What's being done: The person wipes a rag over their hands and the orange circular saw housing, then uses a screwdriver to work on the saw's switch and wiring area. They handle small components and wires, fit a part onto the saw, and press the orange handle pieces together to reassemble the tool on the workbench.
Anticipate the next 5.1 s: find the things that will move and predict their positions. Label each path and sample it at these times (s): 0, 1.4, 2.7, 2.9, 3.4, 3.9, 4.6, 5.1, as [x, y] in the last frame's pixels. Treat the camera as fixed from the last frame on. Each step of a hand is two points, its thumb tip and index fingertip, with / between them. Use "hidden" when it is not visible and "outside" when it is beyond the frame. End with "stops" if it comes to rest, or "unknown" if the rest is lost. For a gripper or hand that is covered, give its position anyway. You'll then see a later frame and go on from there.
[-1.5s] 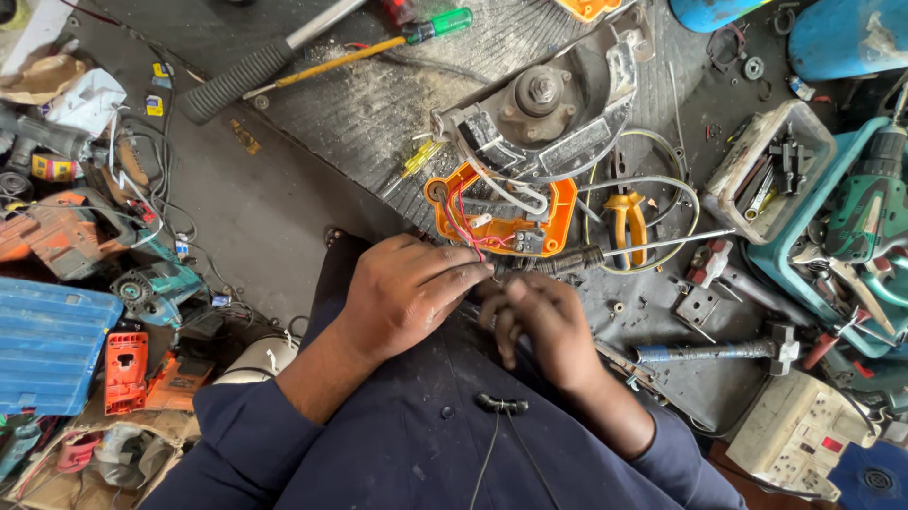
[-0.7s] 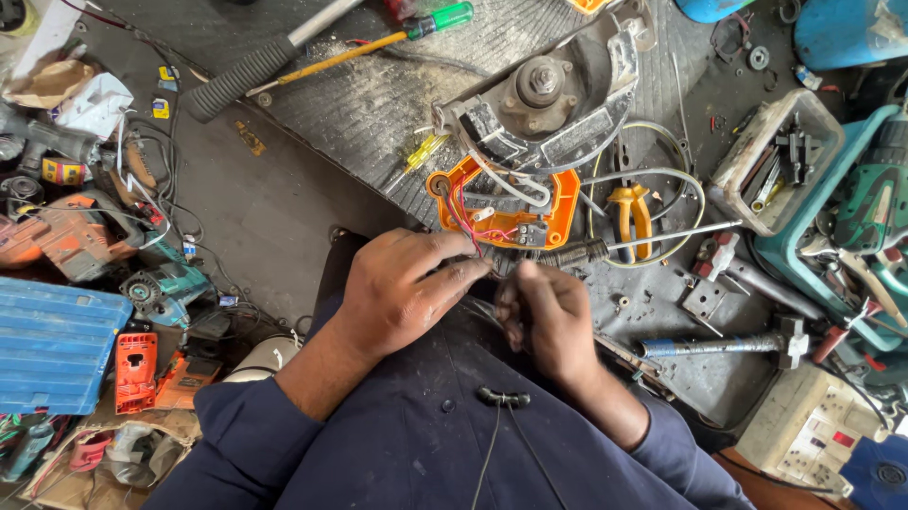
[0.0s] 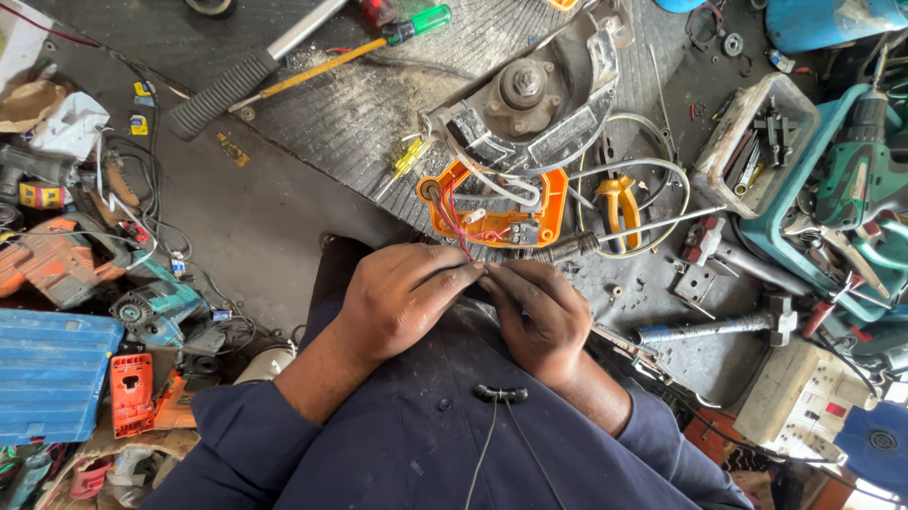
black electrical tape roll: hidden [247, 215] [299, 390] [305, 382] [404, 249] [379, 197] [381, 220] [373, 228]
left hand: [467, 280]/[477, 265] [263, 250]/[227, 216] [270, 393]/[275, 390] [269, 376]/[287, 378] [389, 276]/[385, 246] [428, 238]/[400, 181] [439, 249]/[407, 217] [413, 260]/[401, 235]
right hand: [487, 280]/[495, 265] [410, 336]/[416, 309] [333, 381]/[339, 392] [366, 387]/[373, 392] [443, 278]/[463, 257] [450, 246]/[454, 218] [457, 266]/[487, 233] [477, 266]/[462, 244]

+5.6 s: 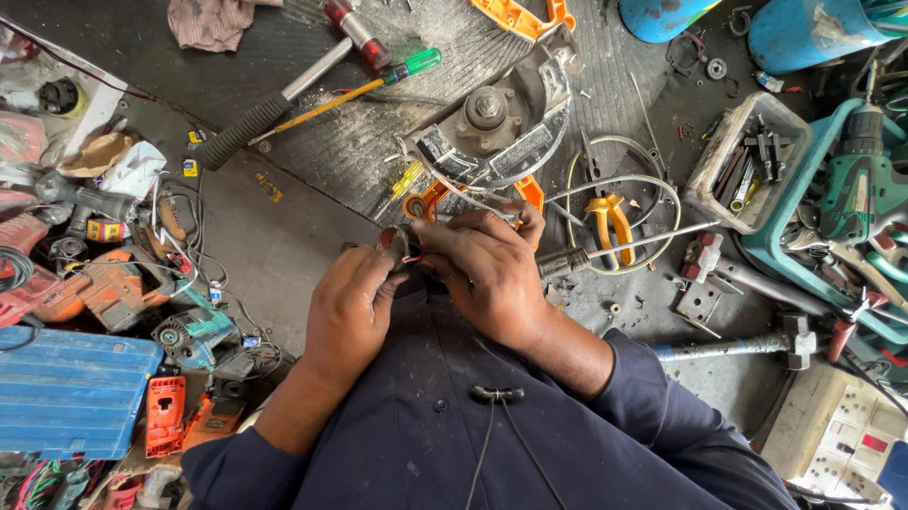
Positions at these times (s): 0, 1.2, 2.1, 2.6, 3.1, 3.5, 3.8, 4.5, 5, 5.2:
black electrical tape roll: [397, 245] [395, 268] [401, 271] [400, 232] [405, 265] [400, 241] [406, 263] [332, 284] [264, 302] [195, 133]
left hand: [397, 276]/[394, 258] [398, 282]/[390, 264] [395, 281]/[394, 268] [386, 258]/[387, 239] [377, 281]/[402, 263] [399, 268]/[387, 258] [411, 284]/[393, 269] [390, 309]/[374, 289] [325, 239]/[342, 218] [242, 95]/[209, 73]
right hand: [428, 261]/[420, 226] [411, 252]/[415, 239] [420, 257]/[421, 247] [415, 263]/[423, 252] [423, 265]/[423, 253] [418, 268]/[417, 255] [417, 267]/[407, 241] [429, 278]/[417, 264] [422, 257]/[400, 233] [420, 264]/[386, 233]

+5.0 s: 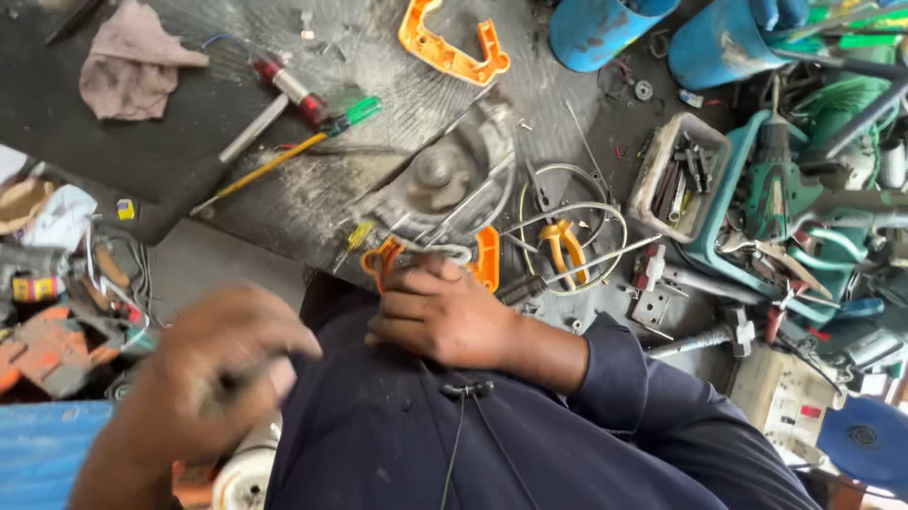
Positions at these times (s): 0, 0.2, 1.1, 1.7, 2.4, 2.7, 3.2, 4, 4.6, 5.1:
circular saw with orange handle: [443, 207] [443, 207] [443, 207] [443, 207] [412, 219] [421, 211] [429, 212] [417, 222] [385, 217] [376, 219]
black electrical tape roll: [234, 380] [134, 208] [96, 124] stops
left hand: [296, 368]/[309, 345] [187, 212]/[148, 195] [217, 330]/[213, 315] [246, 374]/[246, 363] [363, 374]/[362, 337] [401, 334]/[398, 325] [393, 326]/[379, 284] [428, 360]/[441, 308] [468, 309]/[483, 282] [472, 306]/[479, 289]
right hand: [391, 344]/[367, 325] [390, 348]/[353, 326] [350, 349]/[360, 332] [349, 364]/[360, 363] [410, 364]/[432, 299] [458, 319]/[449, 290] [469, 313]/[452, 290] [471, 305]/[465, 271] [500, 291]/[477, 272] [498, 290]/[478, 272]

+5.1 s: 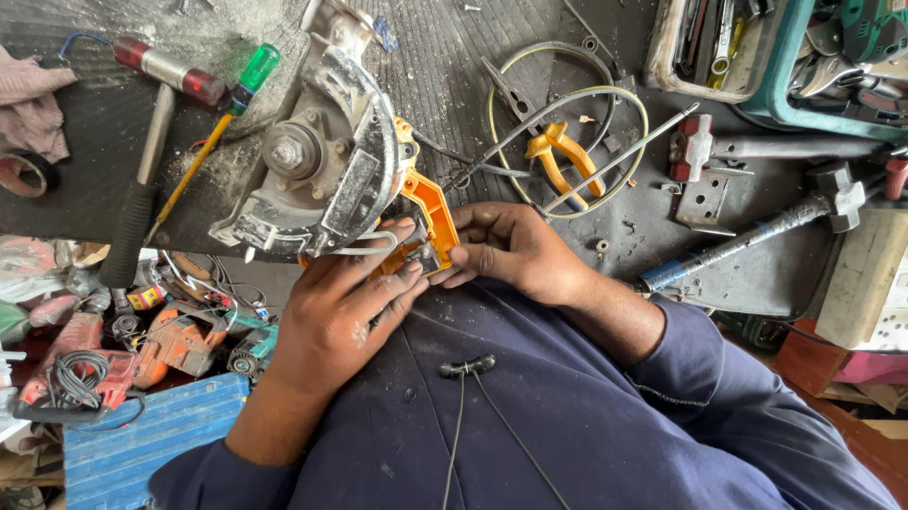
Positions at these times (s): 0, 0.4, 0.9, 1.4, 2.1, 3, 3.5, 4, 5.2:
circular saw with orange handle: [329, 184] [335, 185] [343, 176] [353, 183] [353, 184] [352, 180] [338, 186] [338, 188] [318, 207]
left hand: [416, 288]/[415, 268] [399, 329]/[399, 280] [342, 317]/[334, 302] [337, 305]/[321, 291] [334, 310]/[328, 279] [320, 312]/[320, 289] [318, 308]/[292, 310] [309, 320]/[299, 305] [296, 341]/[292, 314]
right hand: [455, 254]/[433, 232] [425, 272]/[417, 208] [415, 254]/[411, 195] [404, 270]/[385, 239] [408, 265]/[391, 239] [385, 287]/[377, 252] [414, 394]/[416, 360] [345, 327]/[343, 312] [339, 329]/[323, 315]

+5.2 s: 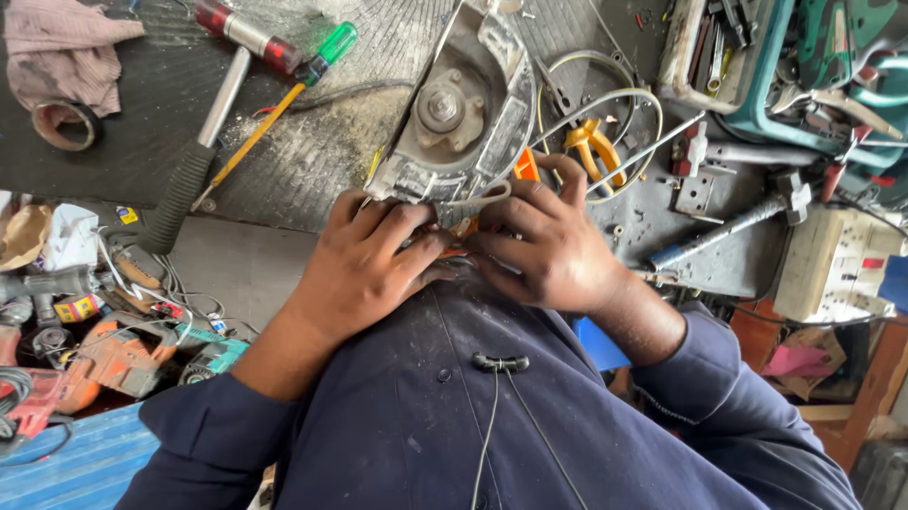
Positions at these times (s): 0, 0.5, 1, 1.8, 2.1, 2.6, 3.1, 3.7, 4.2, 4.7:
circular saw with orange handle: [454, 153] [446, 156] [465, 139] [465, 134] [470, 135] [471, 134] [472, 134] [474, 136] stops
left hand: [437, 270]/[438, 243] [423, 257]/[438, 245] [444, 249]/[460, 228] [444, 233]/[440, 208] [444, 242]/[444, 219] [451, 244]/[461, 227] [463, 238]/[460, 219] [465, 229]/[446, 196] stops
right hand: [476, 259]/[472, 242] [467, 263]/[460, 254] [491, 247]/[490, 230] [490, 254]/[494, 223] [497, 244]/[490, 221] [494, 245]/[488, 217] [494, 236]/[498, 216] [495, 237]/[513, 201] [508, 260]/[489, 234] [505, 236]/[481, 210]

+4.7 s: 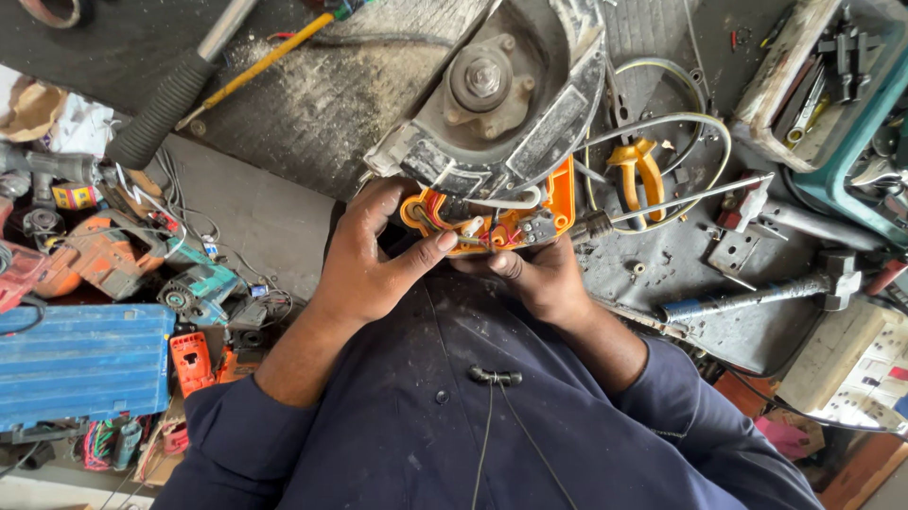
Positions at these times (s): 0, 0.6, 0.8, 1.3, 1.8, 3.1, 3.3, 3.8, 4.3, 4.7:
circular saw with orange handle: [485, 139] [488, 131] [485, 132] [474, 151] [467, 150] [469, 139] [468, 136] [472, 122] [475, 139] [474, 138]
left hand: [450, 237]/[436, 204] [420, 215]/[431, 200] [423, 215]/[428, 203] [428, 222]/[422, 236] [431, 226]/[428, 228] [466, 247]/[493, 231] [461, 249]/[491, 239] [475, 256]/[471, 221] [469, 249]/[475, 220] [460, 256]/[480, 225]
right hand: [497, 257]/[480, 218] [491, 240]/[485, 205] [487, 236]/[476, 202] [491, 243]/[483, 203] [487, 242]/[483, 203] [491, 252]/[500, 210] [510, 257]/[499, 208] [507, 250]/[504, 203] [507, 247]/[504, 206] [503, 251]/[492, 209]

